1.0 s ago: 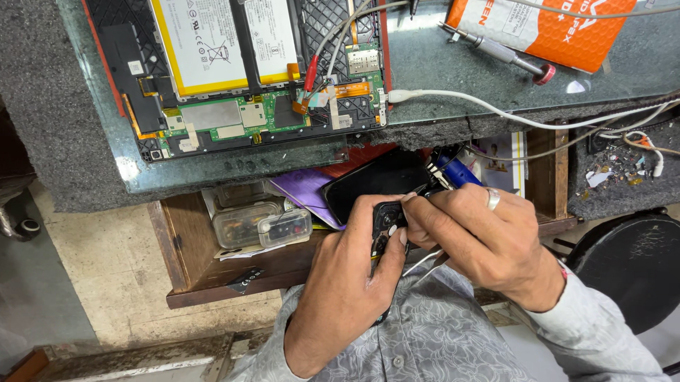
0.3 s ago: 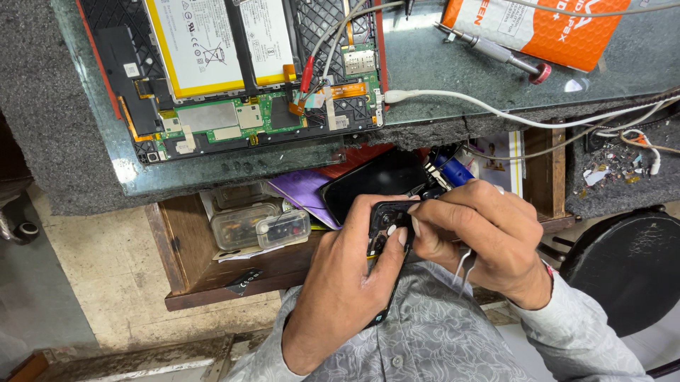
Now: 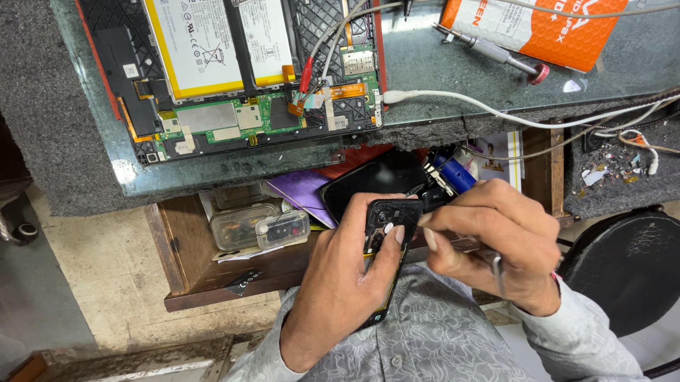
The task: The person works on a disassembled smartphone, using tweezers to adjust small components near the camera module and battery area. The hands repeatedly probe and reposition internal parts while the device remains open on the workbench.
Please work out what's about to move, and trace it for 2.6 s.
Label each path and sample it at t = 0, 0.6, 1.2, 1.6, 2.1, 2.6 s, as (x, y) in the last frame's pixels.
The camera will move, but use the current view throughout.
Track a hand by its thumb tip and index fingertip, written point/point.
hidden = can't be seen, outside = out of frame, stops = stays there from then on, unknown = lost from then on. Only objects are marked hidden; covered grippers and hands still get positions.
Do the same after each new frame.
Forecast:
opened black smartphone: (382, 261) (378, 262) (373, 266) (372, 270) (381, 269) (373, 260)
metal tweezers: (497, 267) (625, 288) (584, 267) (643, 246) (454, 206) (416, 218)
left hand: (400, 230)/(397, 197) (394, 225)/(388, 202) (391, 226)/(384, 205) (387, 230)/(388, 200) (398, 249)/(404, 191) (390, 235)/(394, 181)
right hand: (427, 225)/(435, 210) (540, 277)/(549, 264) (632, 309)/(640, 293) (603, 236)/(621, 222) (453, 224)/(442, 177) (420, 229)/(413, 202)

